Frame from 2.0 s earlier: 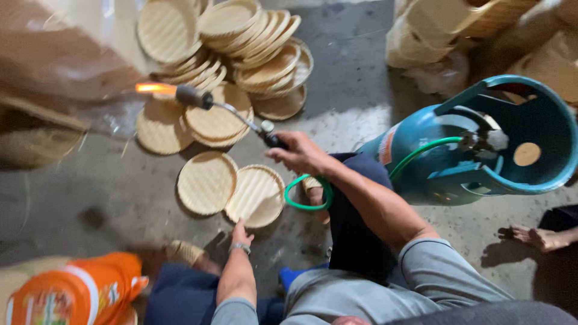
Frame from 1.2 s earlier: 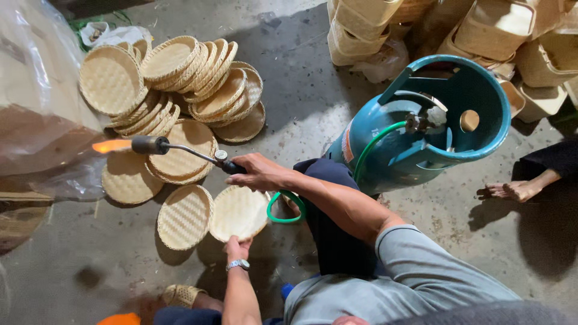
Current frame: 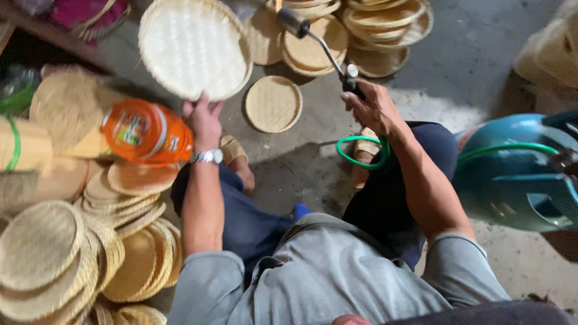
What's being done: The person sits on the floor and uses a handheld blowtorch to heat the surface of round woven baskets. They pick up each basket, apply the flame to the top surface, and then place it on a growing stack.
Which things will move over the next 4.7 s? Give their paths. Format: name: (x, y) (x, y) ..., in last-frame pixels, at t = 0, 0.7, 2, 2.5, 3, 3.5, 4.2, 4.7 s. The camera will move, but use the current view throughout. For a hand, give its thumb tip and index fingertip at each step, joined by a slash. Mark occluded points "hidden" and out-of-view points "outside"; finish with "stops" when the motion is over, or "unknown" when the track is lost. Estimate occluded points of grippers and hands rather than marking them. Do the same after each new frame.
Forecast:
gas blowtorch with green hose: (334, 63) (307, 79) (323, 65) (291, 60) (282, 62) (280, 85) (332, 38) (327, 54)
round woven basket tray: (196, 47) (197, 44) (230, 54) (240, 65) (235, 70) (233, 59) (268, 52) (292, 117)
left hand: (204, 94)/(196, 87) (203, 82)/(196, 75) (197, 77)/(199, 74) (203, 76)/(205, 73) (201, 78)/(199, 71) (199, 81)/(202, 75) (246, 107)/(243, 94) (237, 96)/(238, 84)
right hand: (344, 97)/(349, 104) (322, 109)/(329, 112) (333, 92)/(341, 103) (309, 88)/(318, 96) (303, 92)/(311, 101) (298, 118)/(303, 124) (313, 78)/(326, 74) (331, 102)/(338, 88)

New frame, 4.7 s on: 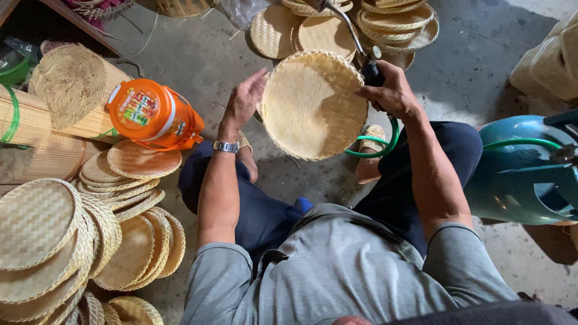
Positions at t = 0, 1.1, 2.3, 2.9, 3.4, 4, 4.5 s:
gas blowtorch with green hose: (358, 43) (316, 89) (337, 52) (305, 56) (353, 71) (305, 85) (297, 108)
round woven basket tray: (314, 106) (206, 40) (235, 41) (259, 54) (256, 104) (256, 88) (209, 63)
left hand: (263, 82)/(262, 71) (203, 79)/(197, 79) (216, 88)/(210, 84) (230, 87)/(223, 67) (252, 109)/(248, 102) (219, 87)/(225, 87) (171, 83)/(172, 73)
right hand: (357, 90)/(365, 78) (336, 114)/(342, 113) (349, 84)/(355, 92) (321, 87)/(328, 96) (362, 101)/(367, 114) (320, 118)/(328, 124) (322, 136)/(329, 137)

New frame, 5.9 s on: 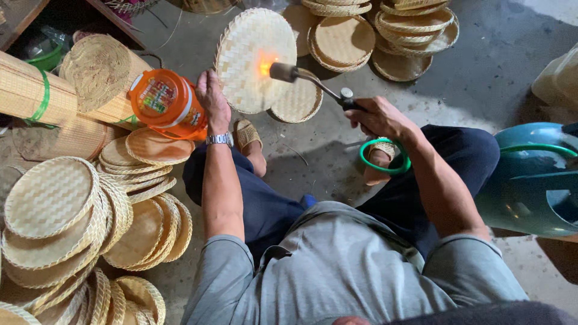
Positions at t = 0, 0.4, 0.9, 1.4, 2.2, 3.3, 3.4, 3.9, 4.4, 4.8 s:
gas blowtorch with green hose: (329, 90) (314, 86) (351, 50) (349, 25) outside outside (352, 7) (309, 37) (313, 45) (304, 66)
round woven basket tray: (256, 60) (258, 67) (115, 89) hidden hidden hidden hidden hidden hidden hidden
round woven basket tray: (297, 97) (297, 97) (297, 97) (297, 97) (297, 97) (294, 96) (291, 100) (217, 47) (154, 35) (195, 43)
left hand: (210, 68)/(219, 73) (223, 72)/(231, 71) (134, 93)/(126, 87) unknown
right hand: (348, 112)/(358, 123) (340, 110)/(348, 116) (363, 77)/(368, 88) (367, 57)/(368, 61) (395, 27)/(395, 41) (368, 27)/(373, 39) (355, 34)/(360, 44) (308, 49)/(312, 53) (310, 55)/(313, 59) (325, 88)/(325, 90)

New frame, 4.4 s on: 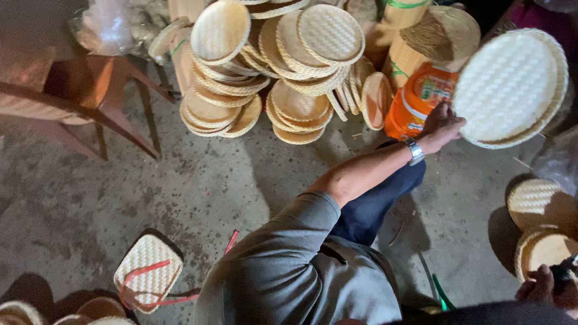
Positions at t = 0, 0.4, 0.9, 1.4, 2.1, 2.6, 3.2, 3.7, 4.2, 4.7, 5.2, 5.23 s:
gas blowtorch with green hose: (564, 269) (532, 263) (542, 280) (561, 286) (571, 242) outside outside outside (575, 297) (528, 260) (516, 279) (522, 279)
round woven basket tray: (510, 88) (513, 130) (507, 134) (515, 157) (519, 182) (516, 170) (538, 171) (521, 233) (458, 256) (500, 196) (499, 152) (499, 153)
left hand: (473, 116)/(460, 109) (478, 132)/(483, 121) (468, 143)/(473, 130) (475, 152)/(484, 142) (479, 163)/(490, 160) (472, 155)/(486, 150) (470, 170)/(484, 162) (479, 193)/(485, 160) (485, 213)/(496, 207) (470, 167)/(469, 170) (458, 143)/(461, 139) (458, 143)/(462, 140)
right hand: (545, 266)/(540, 269) (510, 294)/(504, 292) (516, 305)/(507, 311) (532, 309)/(518, 316) (546, 272)/(536, 278) (548, 281)/(536, 286) (543, 289)/(536, 299) (558, 300)/(573, 313) (523, 309)/(536, 318) (502, 291)/(495, 301) (497, 310)/(490, 316) (500, 311)/(491, 318)

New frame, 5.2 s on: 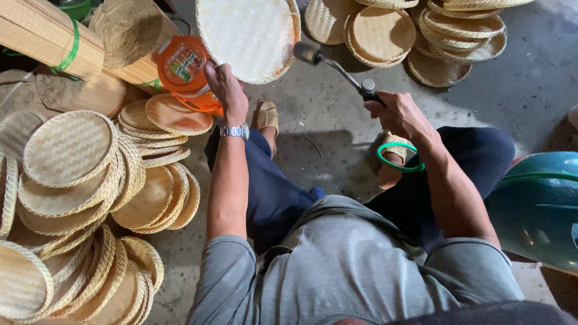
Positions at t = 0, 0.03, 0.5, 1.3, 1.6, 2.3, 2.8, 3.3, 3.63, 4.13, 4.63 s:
gas blowtorch with green hose: (350, 78) (351, 73) (365, 60) (345, 60) (370, 48) (337, 64) (329, 91) (349, 81) (366, 72) (375, 62) (360, 74)
round woven basket tray: (247, 32) (248, 33) (261, 35) (295, 57) (302, 77) (281, 62) (235, 36) (232, 34) (239, 32) (259, 39) (267, 42)
left hand: (224, 66)/(221, 62) (224, 66)/(222, 61) (230, 65)/(227, 55) (265, 69)/(261, 45) (284, 88)/(282, 74) (242, 59)/(251, 55) (203, 57)/(207, 46) (191, 60)/(194, 46) (192, 57)/(193, 44) (206, 54)/(212, 51) (224, 52)/(230, 52)
right hand: (370, 103)/(375, 110) (371, 102)/(376, 109) (380, 86)/(384, 101) (366, 90)/(372, 104) (381, 81)/(384, 97) (353, 100)/(359, 109) (351, 119)/(358, 122) (371, 106)/(377, 120) (384, 98)/(387, 115) (394, 85)/(395, 105) (382, 93)/(387, 111)

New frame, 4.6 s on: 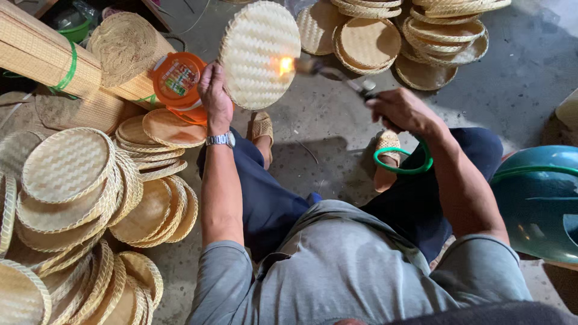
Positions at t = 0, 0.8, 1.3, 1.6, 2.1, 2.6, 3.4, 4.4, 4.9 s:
gas blowtorch with green hose: (348, 81) (354, 39) (359, 34) (367, 32) (441, 28) (505, 17) (523, 17) (522, 29) (524, 36)
round woven basket tray: (259, 55) (212, 50) hidden hidden hidden hidden hidden hidden hidden
small stack of woven basket trays: (368, 43) (368, 43) (368, 43) (368, 43) (368, 43) (368, 43) (374, 34) (365, 79) (365, 79)
left hand: (217, 65)/(224, 66) (203, 61)/(203, 54) (12, 177)/outside (110, 130)/(94, 124) (249, 84)/(245, 67) (336, 55)/(319, 44) (359, 47)/(349, 49) (375, 37)/outside (371, 35)/outside
right hand: (370, 99)/(376, 116) (376, 75)/(380, 90) (384, 69)/(388, 83) (385, 64)/(388, 78) (443, 61)/(439, 79) (498, 45)/(481, 61) (506, 43)/(497, 49) (502, 54)/(499, 59) (503, 59)/(502, 64)

